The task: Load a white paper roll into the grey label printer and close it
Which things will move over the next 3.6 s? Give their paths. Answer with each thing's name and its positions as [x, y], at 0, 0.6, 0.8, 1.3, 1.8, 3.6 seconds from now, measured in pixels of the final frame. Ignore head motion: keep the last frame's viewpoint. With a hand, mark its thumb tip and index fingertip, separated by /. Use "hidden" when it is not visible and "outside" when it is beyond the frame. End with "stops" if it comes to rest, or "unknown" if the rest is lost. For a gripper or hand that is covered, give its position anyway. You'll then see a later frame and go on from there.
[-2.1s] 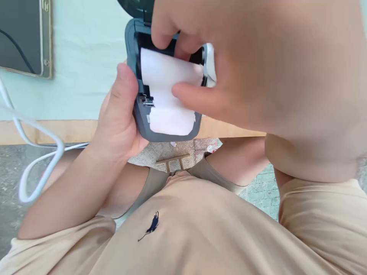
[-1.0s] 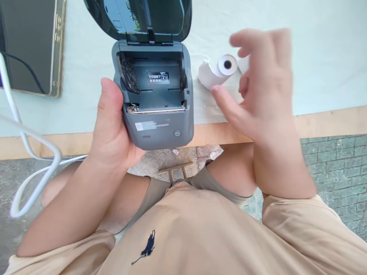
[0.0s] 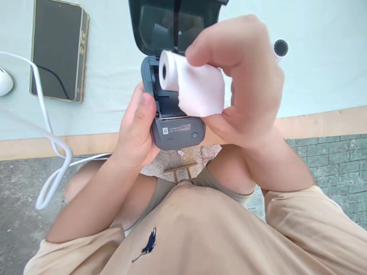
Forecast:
grey label printer: [175, 99] [168, 97] [166, 95] [174, 100] [178, 106] [174, 105]
thicker white paper roll with small core: [211, 79] [172, 107] [166, 106] [176, 112] [183, 138] [175, 108]
left hand: [142, 87]/[166, 74] [140, 105]/[164, 85] [168, 123]/[160, 86] [179, 139]/[164, 86] [180, 144]/[164, 80] [139, 93]/[177, 95]

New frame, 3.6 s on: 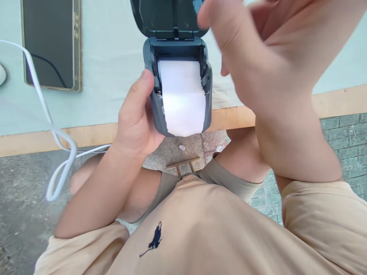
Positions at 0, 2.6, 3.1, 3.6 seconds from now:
thicker white paper roll with small core: [181, 80] [218, 121] [237, 66] [264, 38]
left hand: [141, 66]/[181, 68] [125, 62]/[185, 59] [133, 64]/[181, 57] [131, 63]/[176, 56]

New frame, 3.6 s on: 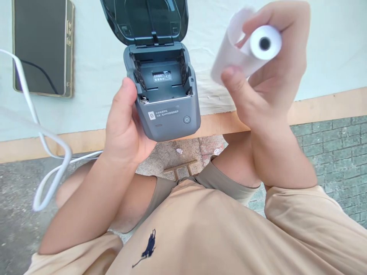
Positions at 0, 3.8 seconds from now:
grey label printer: [163, 86] [168, 95]
thicker white paper roll with small core: [252, 50] [207, 67]
left hand: [121, 73]/[167, 66] [172, 133]/[147, 66]

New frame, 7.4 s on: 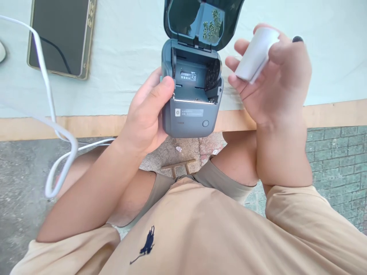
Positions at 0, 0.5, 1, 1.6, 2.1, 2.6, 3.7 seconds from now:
grey label printer: [192, 84] [192, 87] [191, 83] [188, 81] [197, 78] [195, 82] [193, 87]
thicker white paper roll with small core: [256, 55] [213, 64] [203, 73] [197, 82] [201, 97] [201, 117] [200, 126]
left hand: [170, 72]/[188, 63] [177, 81]/[186, 63] [176, 79]/[185, 65] [183, 100]/[178, 62] [187, 124]/[183, 69] [187, 124]/[178, 55] [187, 97]/[177, 64]
right hand: [259, 55]/[263, 21] [214, 89]/[206, 61] [217, 86]/[207, 82] [200, 107]/[202, 57] [227, 74]/[211, 63] [213, 91]/[211, 35] [212, 99]/[205, 47]

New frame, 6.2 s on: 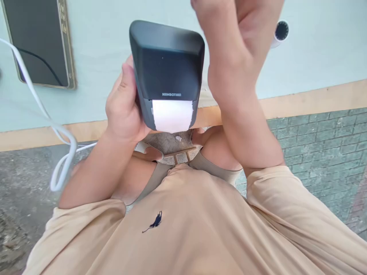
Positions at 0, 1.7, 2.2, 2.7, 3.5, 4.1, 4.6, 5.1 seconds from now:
grey label printer: [167, 76] [168, 76] [165, 79] [160, 79] [159, 77] [161, 77] [165, 78] [169, 81]
thin white paper roll with wide black core: [279, 34] [279, 34] [279, 34] [279, 34] [279, 34] [254, 45] [223, 52] [181, 63]
thicker white paper roll with small core: [172, 114] [172, 74] [184, 47] [236, 20] [218, 46] stops
left hand: [123, 56]/[160, 51] [152, 86]/[156, 57] [146, 77]/[155, 49] [140, 78]/[149, 56] [137, 76]/[148, 53] [139, 80]/[149, 51] [146, 83]/[151, 49] [152, 88]/[152, 48]

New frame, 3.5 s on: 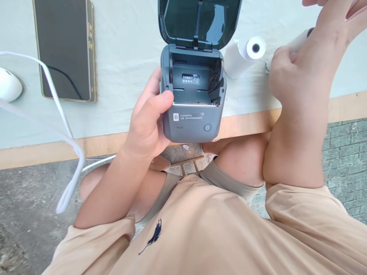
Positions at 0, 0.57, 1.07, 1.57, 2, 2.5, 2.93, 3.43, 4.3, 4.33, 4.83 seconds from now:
grey label printer: [193, 89] [194, 88] [197, 89] [201, 92] [197, 88] [196, 87] [195, 89] [194, 96] [192, 94] [193, 95] [191, 90]
thin white paper roll with wide black core: [295, 46] [277, 53] [250, 61] [212, 73] [199, 92] [195, 94] [194, 115] [191, 135] [192, 128] [192, 128] [188, 124]
left hand: [172, 88]/[181, 65] [173, 93]/[182, 63] [180, 95]/[183, 61] [187, 100]/[185, 59] [182, 97]/[182, 62] [195, 119]/[181, 63] [196, 116]/[181, 69] [179, 109]/[187, 80] [147, 71]/[185, 80] [147, 70]/[184, 80] [152, 74]/[189, 75]
right hand: [283, 68]/[301, 12] [265, 66]/[288, 18] unknown

